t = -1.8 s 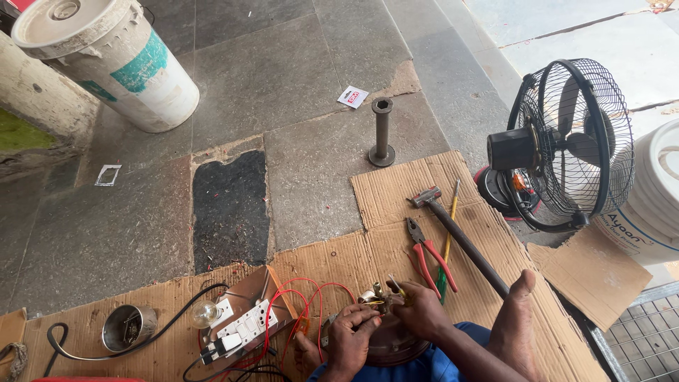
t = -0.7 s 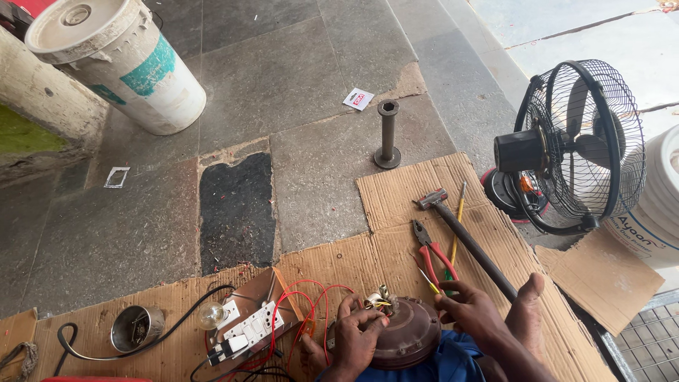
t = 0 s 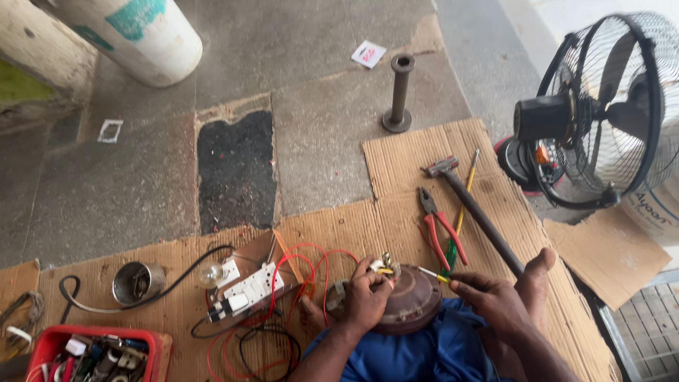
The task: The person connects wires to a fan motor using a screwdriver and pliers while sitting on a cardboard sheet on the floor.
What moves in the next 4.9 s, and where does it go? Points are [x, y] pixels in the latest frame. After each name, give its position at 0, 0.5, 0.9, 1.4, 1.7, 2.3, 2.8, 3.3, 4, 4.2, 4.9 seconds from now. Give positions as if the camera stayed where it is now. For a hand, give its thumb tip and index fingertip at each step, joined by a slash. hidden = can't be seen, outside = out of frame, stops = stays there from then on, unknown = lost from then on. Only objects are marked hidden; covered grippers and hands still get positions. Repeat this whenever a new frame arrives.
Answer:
small yellow screwdriver: [441, 279] [427, 287] [421, 287] [421, 288] [424, 289] [420, 280] [422, 286] [422, 284] [427, 289] stops
right hand: [454, 288]/[449, 281] [438, 294]/[437, 284] [430, 292]/[431, 286] [432, 289]/[432, 286] [430, 283]/[433, 296] [428, 278]/[433, 279] [428, 283]/[435, 290] [427, 282]/[435, 283] [428, 281]/[434, 293] [422, 290]/[430, 281] [424, 292]/[430, 291]

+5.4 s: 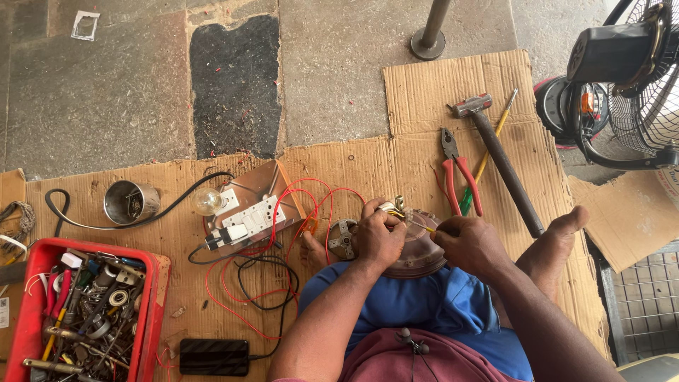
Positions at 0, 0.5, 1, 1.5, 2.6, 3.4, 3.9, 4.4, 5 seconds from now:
right hand: [433, 233]/[439, 233] [435, 236]/[439, 224] [435, 233]/[440, 233] [431, 229]/[438, 237] [433, 230]/[438, 231] [428, 228]/[428, 241] [427, 237]/[431, 228] [425, 224]/[425, 228] [429, 229]/[433, 227]

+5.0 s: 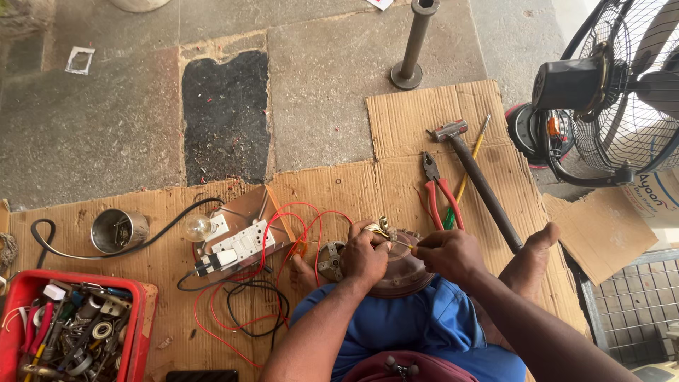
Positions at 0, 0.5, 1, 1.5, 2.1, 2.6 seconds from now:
small yellow screwdriver: [414, 248] [414, 247] [414, 246] [413, 248] [438, 236] [468, 235]
left hand: [390, 245]/[383, 245] [390, 242]/[384, 242] [388, 243]/[384, 244] [389, 244]/[384, 244] [387, 242]/[382, 243] [377, 222]/[369, 224]
right hand: [417, 249]/[420, 247] [413, 246]/[416, 244] [415, 250]/[420, 244] [413, 250]/[421, 247] [449, 242]/[448, 240] [476, 246]/[471, 245]

